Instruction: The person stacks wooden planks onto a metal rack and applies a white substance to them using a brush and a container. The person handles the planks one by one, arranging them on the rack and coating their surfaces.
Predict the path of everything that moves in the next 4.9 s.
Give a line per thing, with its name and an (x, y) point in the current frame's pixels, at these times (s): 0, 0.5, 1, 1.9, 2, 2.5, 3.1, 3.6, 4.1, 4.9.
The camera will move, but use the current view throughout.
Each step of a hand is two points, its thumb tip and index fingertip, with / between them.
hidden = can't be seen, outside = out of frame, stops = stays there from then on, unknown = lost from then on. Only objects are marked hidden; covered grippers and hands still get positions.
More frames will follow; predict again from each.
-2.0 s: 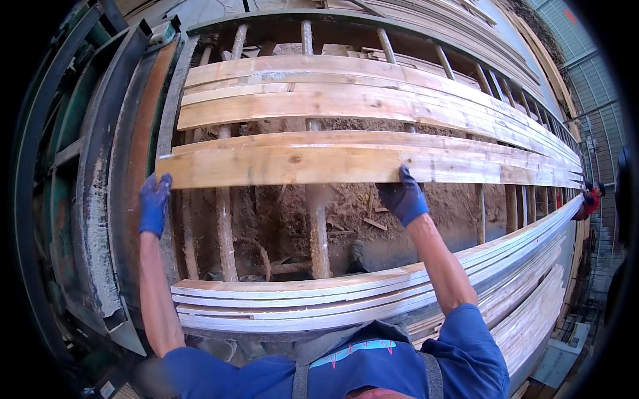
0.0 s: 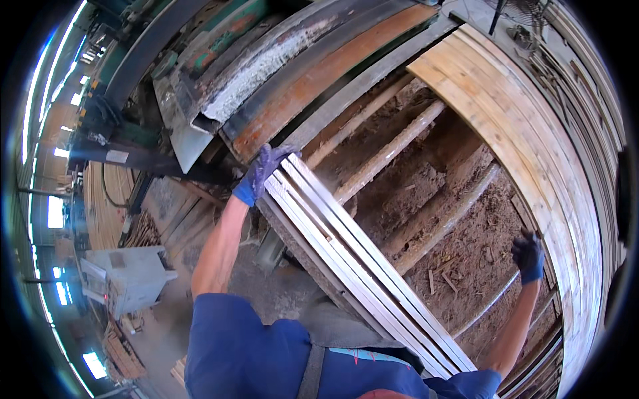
bundle of long wooden planks: (364, 261) (426, 235) (435, 244) (437, 214) (432, 224) (418, 243) (414, 252) (411, 245) (423, 273) (423, 273)
pair of narrow wooden strips: (344, 279) (344, 279) (344, 279) (344, 279) (344, 279) (344, 279) (344, 279) (344, 279) (345, 292) (401, 315)
left hand: (265, 145)/(295, 149) (318, 92)/(341, 106) (315, 97)/(333, 105) (363, 104)/(362, 102) (353, 118)/(351, 115) (329, 141)/(327, 136) (325, 151)/(318, 148) (316, 150)/(308, 145) (255, 170)/(254, 168) (278, 160)/(283, 153)
right hand: (534, 232)/(522, 231) (414, 323)/(412, 315) (461, 308)/(456, 297) (492, 282)/(490, 270) (484, 289)/(482, 278) (466, 303)/(465, 293) (459, 308)/(453, 297) (452, 321)/(430, 324) (415, 359)/(407, 359) (424, 367)/(417, 362)

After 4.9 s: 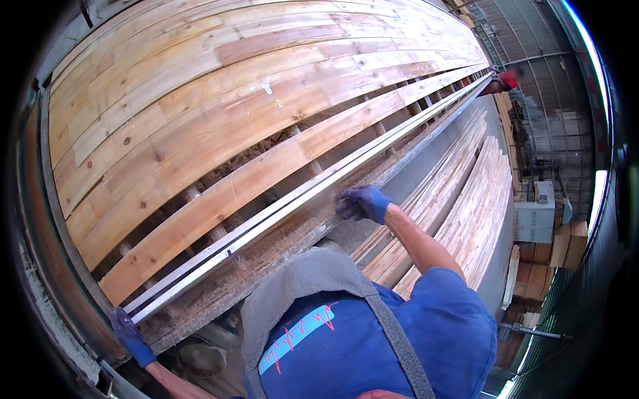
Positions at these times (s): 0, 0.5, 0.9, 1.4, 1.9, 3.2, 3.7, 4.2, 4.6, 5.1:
pair of narrow wooden strips: (285, 206) (301, 183) (317, 168) (318, 165) (309, 181) (235, 190) (190, 237) (182, 248) (175, 257) (167, 270)
left hand: (121, 316)/(115, 308) (123, 322)/(112, 310) (110, 313)/(111, 305) (123, 317)/(115, 306) (118, 307)/(112, 300) (179, 253)/(169, 257) (222, 340)/(209, 336) (328, 332)/(327, 330) (327, 328)/(325, 324) (251, 376)/(248, 371)
right hand: (346, 192)/(339, 198) (325, 180)/(322, 181) (330, 164)/(332, 169) (334, 156)/(334, 161) (335, 169)/(335, 176) (331, 156)/(326, 160) (226, 268)/(213, 258) (103, 335)/(93, 328) (96, 325)/(90, 320) (127, 330)/(122, 323)

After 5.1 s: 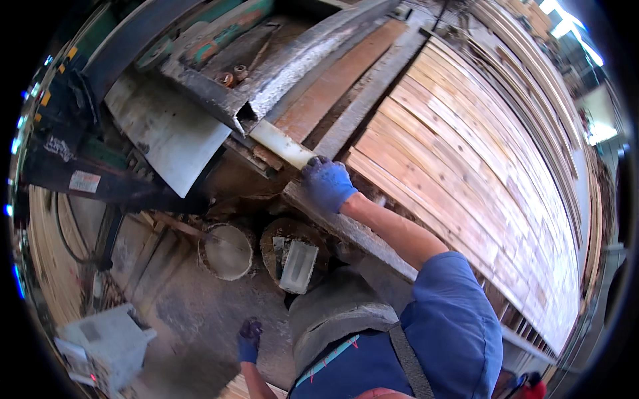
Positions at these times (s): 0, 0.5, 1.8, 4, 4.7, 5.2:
pair of narrow wooden strips: (424, 221) (423, 213) (431, 217) (465, 302) (472, 312) (479, 321)
white rectangular bar: (283, 146) (298, 171) stops
left hand: (255, 325)/(256, 320) (140, 194)/(124, 171) unknown
right hand: (309, 181)/(310, 174) (428, 236)/(437, 231) (445, 238)/(450, 227) (465, 319)/(482, 309) (431, 270)/(437, 261) (423, 295)/(426, 286)

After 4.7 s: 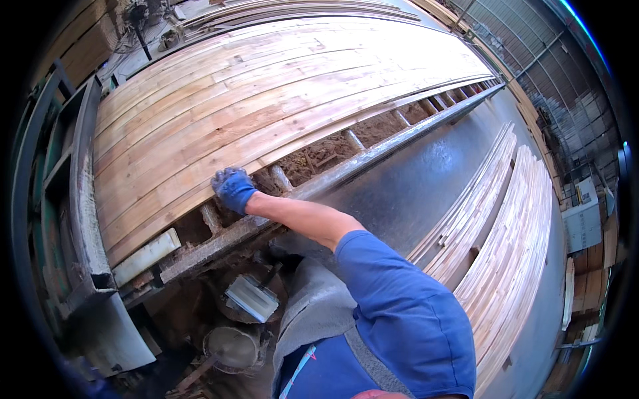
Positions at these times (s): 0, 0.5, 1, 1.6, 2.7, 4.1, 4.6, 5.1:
pair of narrow wooden strips: (275, 157) (291, 149) (294, 142) (270, 156) (338, 126) (384, 106) (382, 110) (405, 113)
right hand: (220, 189)/(218, 182) (221, 203)/(217, 199) (315, 144)/(306, 123) (282, 169)/(270, 150) (345, 130)/(339, 113) (399, 106)/(396, 94) (396, 105)/(390, 98) (447, 101)/(443, 86)

